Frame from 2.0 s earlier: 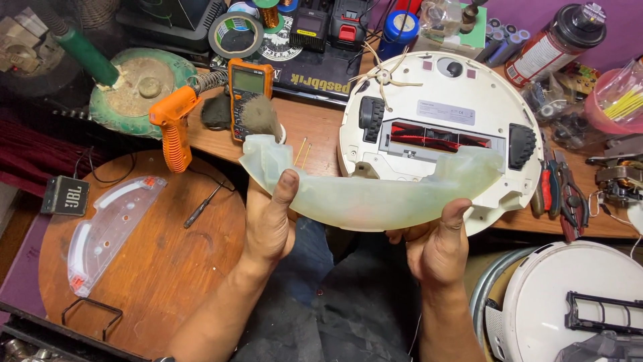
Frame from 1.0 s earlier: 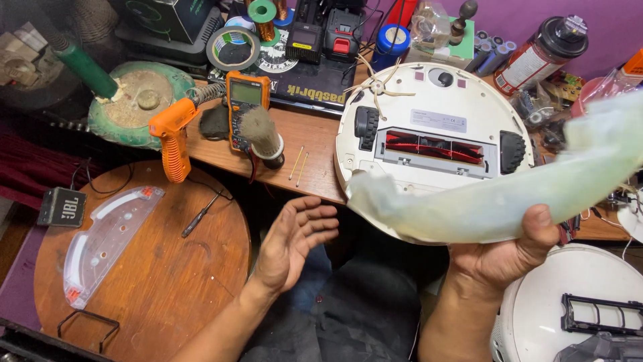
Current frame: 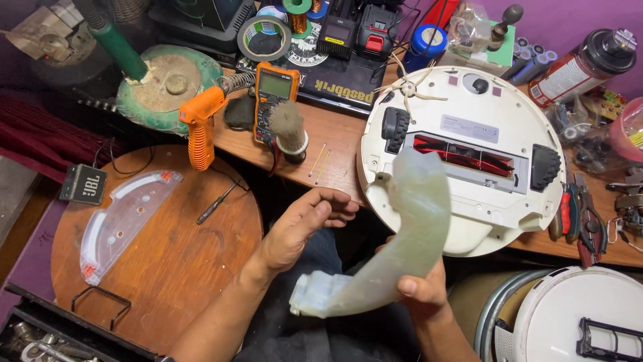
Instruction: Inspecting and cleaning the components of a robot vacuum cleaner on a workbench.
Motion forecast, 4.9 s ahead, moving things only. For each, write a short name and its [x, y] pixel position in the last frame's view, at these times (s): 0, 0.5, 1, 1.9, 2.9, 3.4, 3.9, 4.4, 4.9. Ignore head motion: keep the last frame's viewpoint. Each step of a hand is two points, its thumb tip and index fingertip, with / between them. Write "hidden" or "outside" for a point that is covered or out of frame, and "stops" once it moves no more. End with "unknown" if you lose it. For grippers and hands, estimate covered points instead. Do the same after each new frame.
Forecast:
translucent curved water tank: [402, 256] [308, 241] [330, 259] [376, 232] [376, 233] [398, 199] [402, 194] [416, 193] [416, 200]
left hand: [326, 205]/[346, 198] [307, 238]/[287, 198] [262, 214]/[292, 170] [300, 219]/[299, 182] [287, 201]/[282, 170] [305, 198]/[300, 182] [313, 191]/[318, 183] [309, 189]/[328, 183] [312, 190]/[327, 179]
right hand: [399, 283]/[388, 251] [295, 272]/[315, 255] [431, 285]/[431, 241] [467, 281]/[488, 224] [496, 251]/[469, 197] [535, 225]/[473, 206] [523, 233]/[492, 212] [531, 241]/[505, 222] [524, 253]/[512, 214]

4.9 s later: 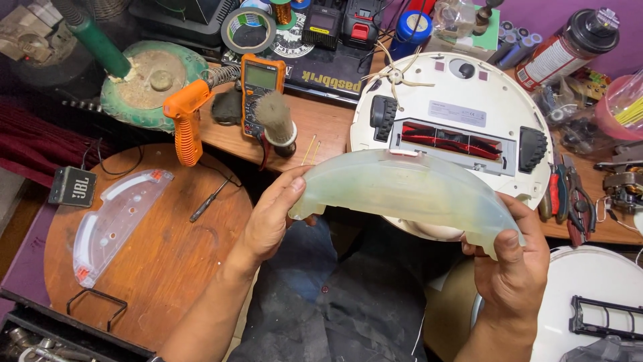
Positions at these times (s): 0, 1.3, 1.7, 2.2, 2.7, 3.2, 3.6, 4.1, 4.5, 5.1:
translucent curved water tank: [404, 187] [409, 238] [408, 233] [380, 229] [367, 225] [302, 241] [277, 239] [308, 247] [342, 257] [390, 250]
left hand: [301, 181]/[316, 170] [337, 257]/[313, 167] [335, 242]/[308, 162] [329, 243]/[320, 183] [319, 245]/[308, 186] [243, 246]/[248, 194] [204, 238]/[249, 204] [266, 254]/[277, 216] [301, 256]/[311, 215] [343, 245]/[349, 214]
right hand: [508, 234]/[498, 198] [508, 259]/[543, 193] [497, 249]/[541, 200] [465, 245]/[513, 194] [446, 236]/[488, 210] [385, 257]/[410, 217] [356, 258]/[368, 220] [377, 281]/[409, 209] [402, 304]/[418, 238] [458, 295]/[509, 227]

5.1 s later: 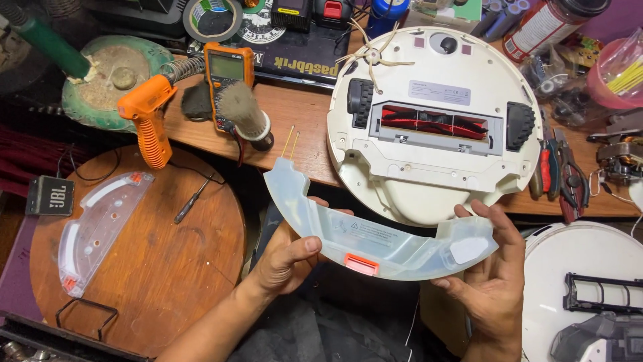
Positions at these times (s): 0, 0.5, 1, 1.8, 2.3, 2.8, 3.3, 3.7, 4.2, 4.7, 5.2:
translucent curved water tank: [368, 243] [397, 238] [383, 237] [370, 243] [366, 252] [355, 248] [352, 247] [354, 247] [344, 245] [332, 258] [241, 258]
left hand: [317, 242]/[325, 207] [351, 242]/[354, 205] [341, 253]/[338, 205] [333, 261]/[330, 208] [322, 260]/[324, 208] [306, 253]/[311, 203] [302, 243]/[313, 204] [305, 243]/[315, 205] [295, 245]/[304, 205] [282, 254]/[296, 212] [193, 258]/[210, 216]
right hand: [440, 286]/[491, 210] [476, 265]/[513, 211] [465, 245]/[471, 241] [450, 244]/[459, 237] [479, 280]/[473, 255] [482, 267]/[472, 248] [421, 280]/[433, 244] [426, 283]/[438, 279] [427, 289]/[438, 266] [411, 299]/[420, 270] [351, 218]/[341, 205]

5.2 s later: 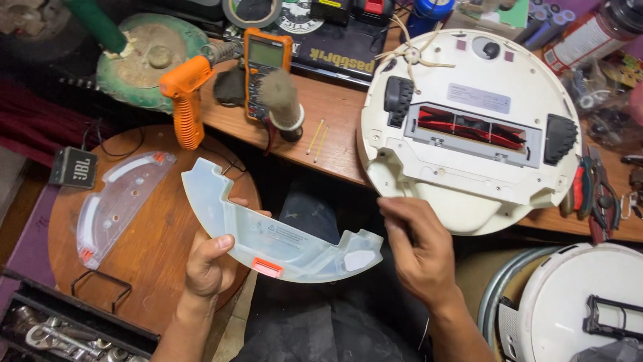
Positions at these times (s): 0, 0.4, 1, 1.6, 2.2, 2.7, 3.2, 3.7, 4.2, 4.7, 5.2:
translucent curved water tank: [273, 247] [223, 251] [225, 236] [234, 239] [263, 234] [254, 233] [249, 228] [259, 227] stops
yellow cotton swab: [320, 144] [320, 144] [320, 146] [340, 190] [383, 220] [353, 178] [344, 210] [328, 226] [336, 224] [333, 222] [370, 203]
left hand: [229, 242]/[245, 202] [174, 247]/[198, 209] [176, 232]/[202, 193] [184, 235]/[207, 198] [216, 226]/[233, 196] [210, 230]/[224, 196] [205, 232]/[212, 200] [219, 230]/[221, 198] stops
right hand: [389, 220]/[381, 205] [320, 158]/[317, 155] [325, 157]/[327, 157] [337, 192]/[336, 170] [385, 222]/[392, 216] [350, 178]/[360, 161] [341, 210]/[343, 206] [323, 227]/[324, 224] [338, 226]/[339, 222] [335, 226]/[335, 222] [370, 206]/[373, 203]

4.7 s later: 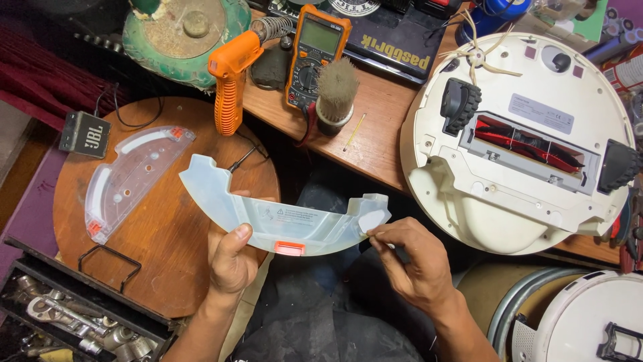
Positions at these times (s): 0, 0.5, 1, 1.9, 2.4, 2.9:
yellow cotton swab: [372, 235] [412, 219] [384, 236] [368, 238] [371, 237] [405, 221]
right hand: [376, 241]/[377, 238] [413, 222]/[418, 220] [383, 242]/[388, 247] [375, 248]/[380, 251] [380, 248]/[386, 251] [408, 230]/[414, 233]

